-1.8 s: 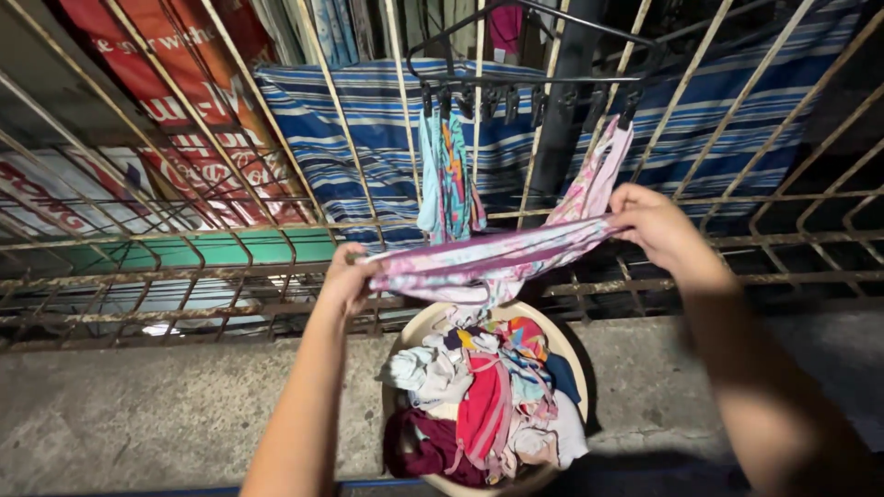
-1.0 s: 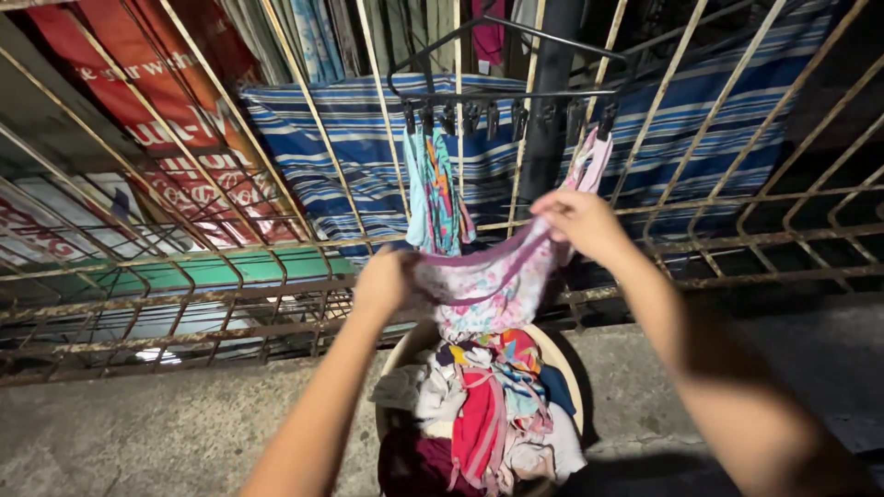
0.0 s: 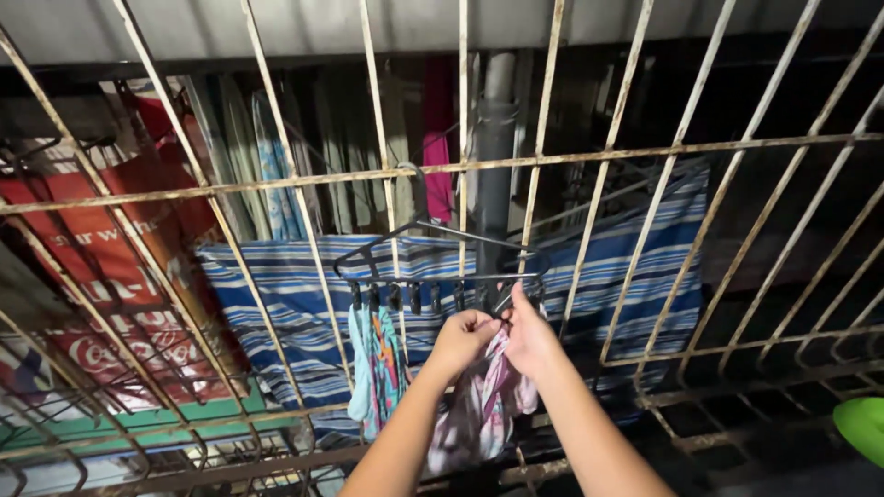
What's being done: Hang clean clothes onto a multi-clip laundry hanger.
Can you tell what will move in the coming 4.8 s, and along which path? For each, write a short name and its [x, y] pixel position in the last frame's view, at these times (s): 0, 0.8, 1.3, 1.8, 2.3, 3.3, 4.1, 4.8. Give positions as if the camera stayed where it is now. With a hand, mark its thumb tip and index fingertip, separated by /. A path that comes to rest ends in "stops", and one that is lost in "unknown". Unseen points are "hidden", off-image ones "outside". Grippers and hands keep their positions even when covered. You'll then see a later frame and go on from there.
floral underwear with purple trim: [477, 400] [479, 387] [490, 398] [455, 409] stops
left hand: [498, 323]/[496, 330] [468, 312]/[470, 311] [458, 356]/[466, 337] outside/[384, 496] outside outside outside outside
right hand: [517, 287]/[501, 297] [493, 296]/[491, 301] [478, 338]/[489, 312] outside/[489, 486] outside outside [515, 482]/[500, 477] outside/[473, 474]

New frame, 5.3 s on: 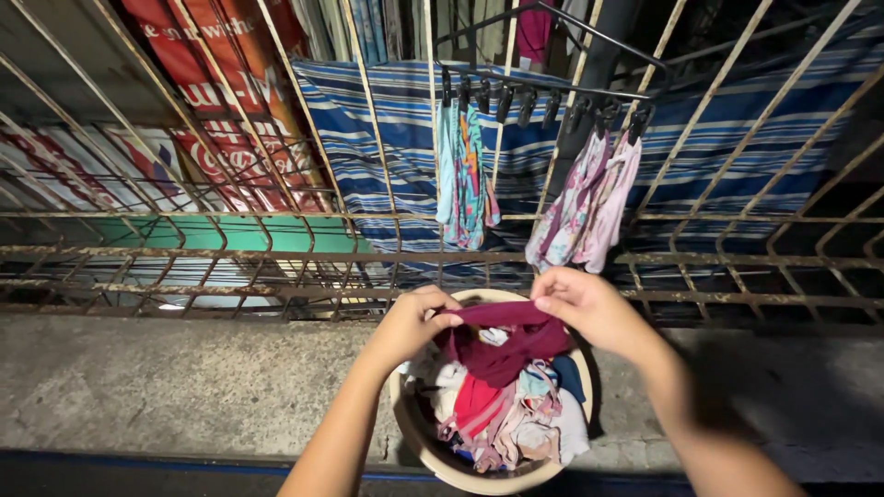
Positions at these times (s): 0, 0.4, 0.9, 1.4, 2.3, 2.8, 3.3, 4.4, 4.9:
maroon underwear: [503, 340] [513, 348] [509, 354] [510, 319] [540, 359] [526, 346] [510, 309] [502, 129] [478, 134]
left hand: [459, 321]/[459, 309] [461, 288]/[464, 278] [457, 321]/[431, 313] [436, 359]/[422, 349] [478, 313]/[489, 307] [489, 294]/[498, 289] [477, 260]/[478, 267] [483, 88]/[489, 94] [481, 95]/[483, 99]
right hand: [537, 308]/[535, 303] [535, 325]/[538, 314] [546, 360]/[555, 362] [588, 328]/[587, 299] [508, 291]/[506, 285] [509, 276]/[515, 274] [512, 263]/[508, 266] [520, 88]/[511, 96] [496, 94]/[488, 94]

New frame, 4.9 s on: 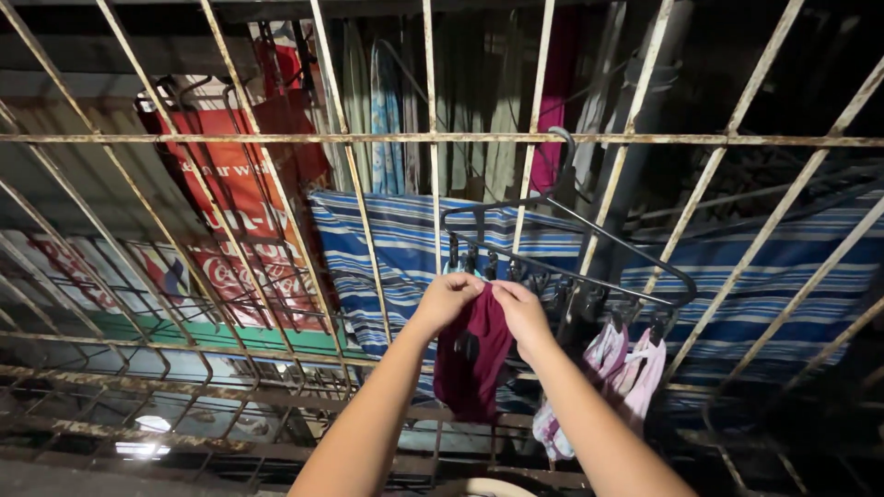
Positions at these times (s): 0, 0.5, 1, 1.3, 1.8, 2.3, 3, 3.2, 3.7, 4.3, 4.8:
maroon underwear: [472, 352] [462, 367] [454, 365] [451, 364] [445, 360] [431, 353] [438, 357] [432, 355] [465, 365] [492, 373] [505, 359]
left hand: [480, 287]/[483, 290] [470, 289]/[468, 292] [472, 297]/[475, 300] [467, 289]/[467, 294] [465, 293]/[466, 288] [452, 282]/[452, 278] [449, 286]/[451, 284] [452, 279]/[452, 281] [458, 330]/[467, 320] [423, 393]/[451, 359] [469, 435]/[478, 396]
right hand: [495, 287]/[488, 285] [477, 275]/[492, 271] [504, 266]/[471, 275] [504, 275]/[472, 278] [502, 273]/[480, 274] [485, 270]/[476, 269] [483, 270]/[473, 280] [481, 273]/[471, 281] [482, 314]/[486, 298] [535, 366]/[535, 350] [520, 394]/[522, 375]

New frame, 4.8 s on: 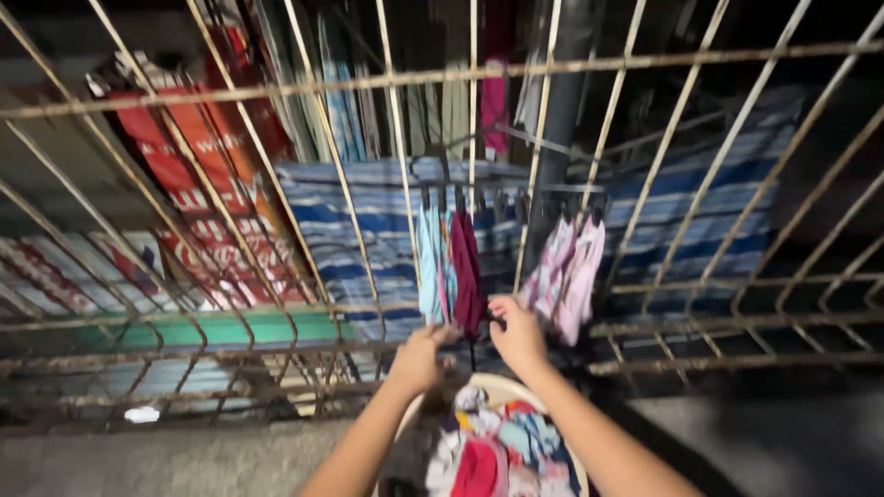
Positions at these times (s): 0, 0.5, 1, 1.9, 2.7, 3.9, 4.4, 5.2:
cream underwear: hidden hidden outside outside outside outside [494, 481] [530, 406]
left hand: [450, 365]/[455, 330] [456, 443]/[445, 390] outside/[435, 444] outside outside [459, 450]/[452, 404] [479, 466]/[481, 430] [532, 438]/[520, 432]
right hand: [492, 322]/[493, 306] [538, 445]/[535, 407] outside/[550, 456] outside/[534, 490] outside outside [538, 468]/[540, 460] [542, 309]/[541, 312]

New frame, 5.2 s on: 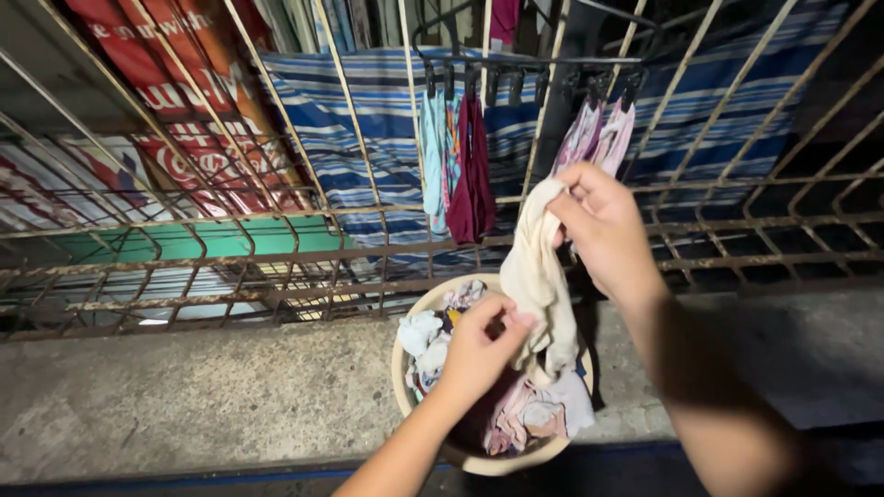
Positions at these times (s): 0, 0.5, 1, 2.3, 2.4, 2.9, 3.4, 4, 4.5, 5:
cream underwear: [539, 283] [504, 307] [479, 296] [520, 376] [530, 371] [541, 328] [547, 317] [548, 232] [514, 197] [517, 212]
left hand: [530, 325]/[518, 320] [485, 282]/[494, 267] [436, 287]/[415, 263] [478, 321]/[497, 299] [494, 315]/[512, 298] [472, 321]/[471, 316] [501, 269]/[506, 256] [523, 159]/[531, 168] [513, 145]/[514, 150] [523, 150]/[521, 148]
right hand: [547, 194]/[546, 197] [518, 290]/[525, 265] [565, 305]/[563, 289] [510, 359]/[493, 342] [496, 331]/[494, 314] [570, 278]/[574, 270] [521, 266]/[512, 270] [561, 144]/[555, 130] [553, 112]/[525, 114] [556, 108]/[536, 110]

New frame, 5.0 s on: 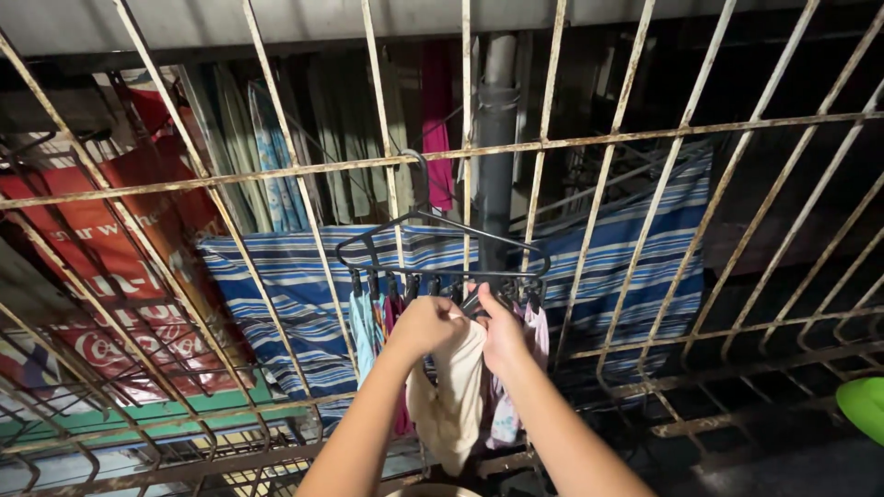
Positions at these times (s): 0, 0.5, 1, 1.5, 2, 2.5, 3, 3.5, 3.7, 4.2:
cream underwear: [450, 393] [453, 381] [460, 388] [458, 386] [433, 365] stops
left hand: [461, 324]/[460, 321] [449, 306]/[450, 303] [456, 310]/[451, 307] [456, 309]/[453, 304] [442, 409]/[442, 375] outside/[382, 492] outside outside outside outside
right hand: [484, 286]/[468, 288] [475, 288]/[465, 290] [470, 297]/[463, 291] [470, 301]/[462, 296] [467, 380]/[471, 337] [476, 475]/[469, 451] outside outside outside [427, 483]/[425, 480]

